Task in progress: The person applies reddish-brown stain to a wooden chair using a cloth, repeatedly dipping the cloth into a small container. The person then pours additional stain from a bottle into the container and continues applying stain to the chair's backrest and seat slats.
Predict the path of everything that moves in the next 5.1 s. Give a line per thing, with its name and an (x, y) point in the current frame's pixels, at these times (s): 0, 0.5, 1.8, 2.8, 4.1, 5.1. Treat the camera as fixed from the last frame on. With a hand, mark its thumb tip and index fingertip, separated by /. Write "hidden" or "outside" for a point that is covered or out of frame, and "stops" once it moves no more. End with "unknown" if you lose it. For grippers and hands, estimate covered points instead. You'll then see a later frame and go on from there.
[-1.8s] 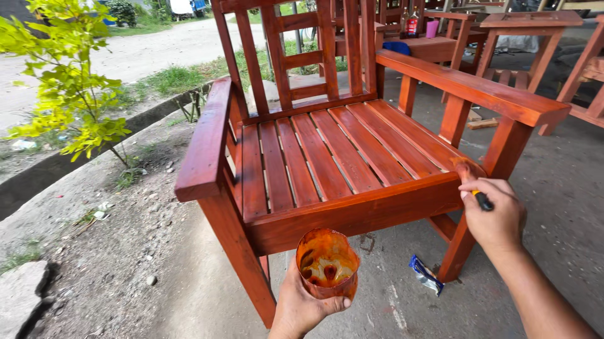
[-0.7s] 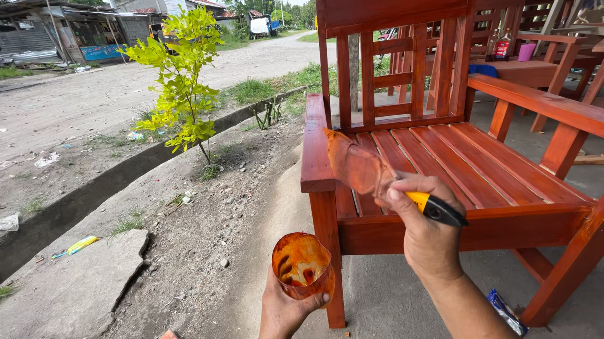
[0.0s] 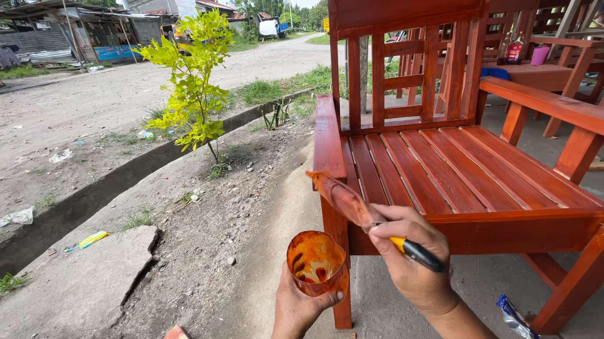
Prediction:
cut plastic bottle stain cup: (317, 264) (302, 262) (437, 253) (513, 256) (486, 250) (506, 255)
cloth-wrapped brush with yellow-black handle: (370, 218) (358, 233) outside outside outside outside
left hand: (343, 292)/(309, 256) (329, 285)/(296, 252) (466, 286)/(428, 241) (551, 298)/(496, 239) (517, 289)/(471, 236) (541, 298)/(488, 239)
right hand: (373, 236)/(377, 232) (360, 262)/(360, 261) outside outside outside outside

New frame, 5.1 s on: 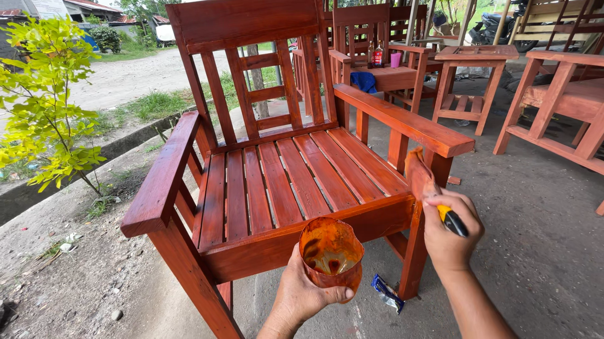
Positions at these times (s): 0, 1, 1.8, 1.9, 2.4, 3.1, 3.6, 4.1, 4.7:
cut plastic bottle stain cup: (331, 253) (329, 249) (332, 247) (329, 246) (334, 250) (331, 249) (328, 250) (328, 250) (303, 258)
cloth-wrapped brush with yellow-black handle: (432, 191) (417, 228) (466, 188) (468, 193) (461, 188) (457, 200) (430, 273) (457, 190) (396, 206)
left hand: (355, 294)/(321, 238) (352, 285)/(321, 236) (354, 283)/(323, 233) (352, 282)/(320, 233) (356, 290)/(324, 238) (353, 287)/(322, 236) (349, 289)/(319, 239) (349, 287)/(319, 238) (322, 296)/(293, 247)
right hand: (429, 201)/(433, 203) (412, 244)/(413, 240) (466, 194)/(473, 196) (470, 200)/(479, 202) (478, 194)/(474, 190) (462, 206)/(476, 211) (437, 265)/(445, 268) (467, 198)/(479, 199) (393, 213)/(395, 210)

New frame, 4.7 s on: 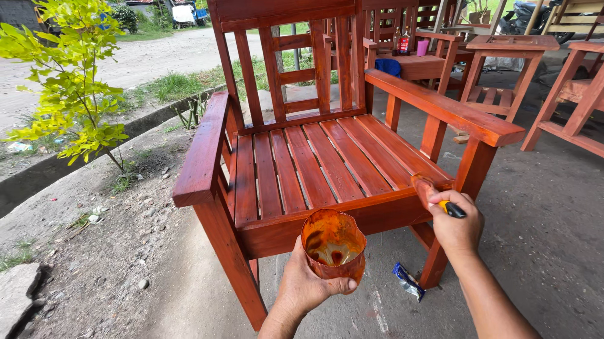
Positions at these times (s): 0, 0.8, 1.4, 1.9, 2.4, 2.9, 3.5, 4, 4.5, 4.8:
cut plastic bottle stain cup: (334, 245) (272, 236) (340, 182) (353, 125) (397, 48) outside outside outside outside outside
cloth-wrapped brush with yellow-black handle: (435, 197) (356, 194) (434, 138) (428, 22) outside outside outside outside outside outside
left hand: (357, 286)/(322, 233) (296, 271)/(266, 221) (366, 212)/(311, 165) (377, 146)/(326, 116) (433, 70)/(367, 40) outside outside outside outside outside
right hand: (430, 204)/(433, 201) (358, 187)/(361, 183) (432, 140)/(435, 135) (429, 27)/(428, 17) outside outside outside outside outside outside

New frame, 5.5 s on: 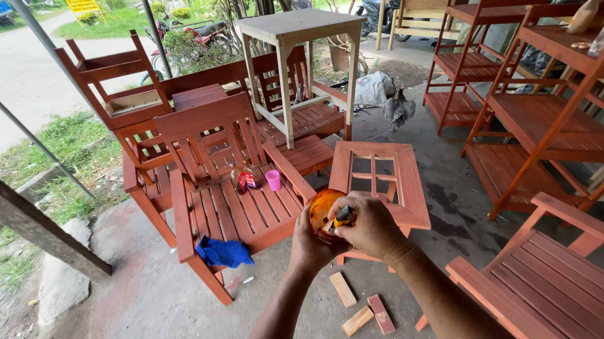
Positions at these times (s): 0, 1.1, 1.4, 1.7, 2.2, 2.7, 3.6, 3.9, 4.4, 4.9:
cut plastic bottle stain cup: (328, 215) (338, 139) (332, 134) (328, 128) (349, 130) (364, 133) (358, 136) (346, 140) (342, 140) (341, 134)
cloth-wrapped brush with yellow-black handle: (338, 218) (340, 135) (332, 129) (327, 123) (346, 124) (361, 114) (359, 119) (362, 118) (366, 134) (378, 139)
left hand: (352, 243)/(313, 202) (348, 156)/(328, 132) (340, 149)/(323, 126) (334, 145)/(320, 121) (353, 148)/(343, 123) (367, 148)/(359, 121) (364, 149)/(348, 126) (347, 153)/(335, 130) (344, 152)/(333, 130) (346, 145)/(331, 127)
right hand: (338, 232)/(336, 219) (337, 142)/(338, 136) (330, 135)/(331, 129) (322, 128)/(325, 123) (341, 129)/(343, 124) (358, 120)/(357, 115) (358, 124)/(356, 119) (363, 119)/(364, 116) (377, 134)/(374, 134) (388, 140)/(385, 141)

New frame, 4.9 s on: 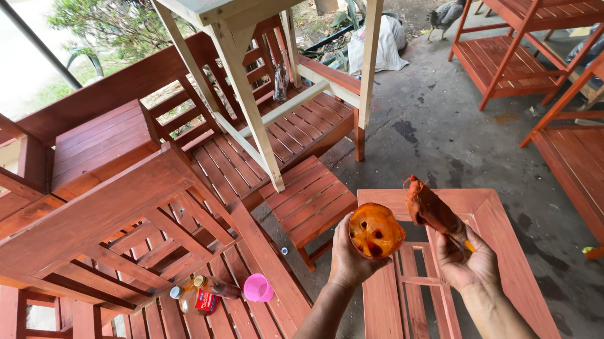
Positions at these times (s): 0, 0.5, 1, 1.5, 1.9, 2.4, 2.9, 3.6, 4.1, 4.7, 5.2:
cut plastic bottle stain cup: (376, 231) (353, 226) (355, 242) (346, 242) (339, 229) (339, 227) (341, 234) (351, 250) (339, 250) (337, 249) (358, 256)
cloth-wrapped brush with yellow-black handle: (442, 217) (433, 233) (397, 269) (384, 285) (375, 224) (366, 205) (378, 260) outside outside (383, 269) outside
left hand: (390, 260)/(352, 213) (371, 250)/(329, 213) (374, 263)/(336, 228) (365, 259)/(326, 231) (357, 244)/(321, 220) (358, 243)/(321, 220) (361, 248)/(324, 224) (370, 273)/(330, 238) (358, 271)/(319, 238) (355, 270)/(316, 238) (374, 281)/(334, 241)
right hand: (468, 225)/(457, 223) (453, 235)/(445, 233) (392, 274)/(391, 266) (382, 299)/(385, 301) (377, 231)/(369, 231) (369, 210)/(366, 213) (376, 268)/(376, 273) outside outside (380, 279)/(380, 281) outside

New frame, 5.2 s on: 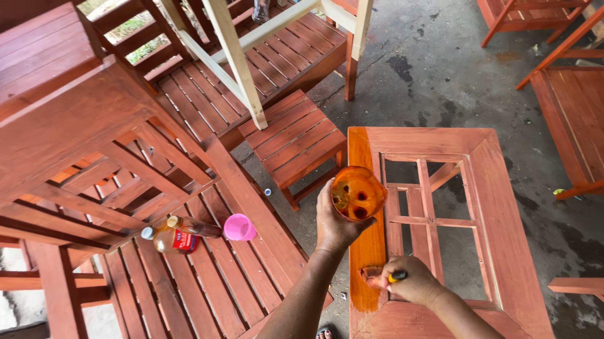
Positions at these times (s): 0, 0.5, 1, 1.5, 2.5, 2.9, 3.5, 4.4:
cut plastic bottle stain cup: (358, 194) (328, 206) (306, 217) (252, 216) (90, 293) (122, 277) (139, 277) (99, 285)
cloth-wrapped brush with yellow-black handle: (382, 277) (391, 193) (297, 220) (241, 198) (90, 276) (115, 264) (133, 266) (103, 271)
left hand: (373, 220)/(332, 179) (343, 228)/(303, 188) (329, 237)/(282, 193) (278, 232)/(226, 203) (125, 295)/(80, 288) (148, 282)/(107, 279) (163, 279)/(129, 280) (143, 277)/(121, 255)
right hand: (386, 285)/(385, 285) (398, 204)/(399, 195) (300, 221)/(303, 201) (243, 195)/(246, 164) (101, 278)/(108, 266) (123, 266)/(129, 259) (143, 272)/(145, 262) (166, 237)/(162, 232)

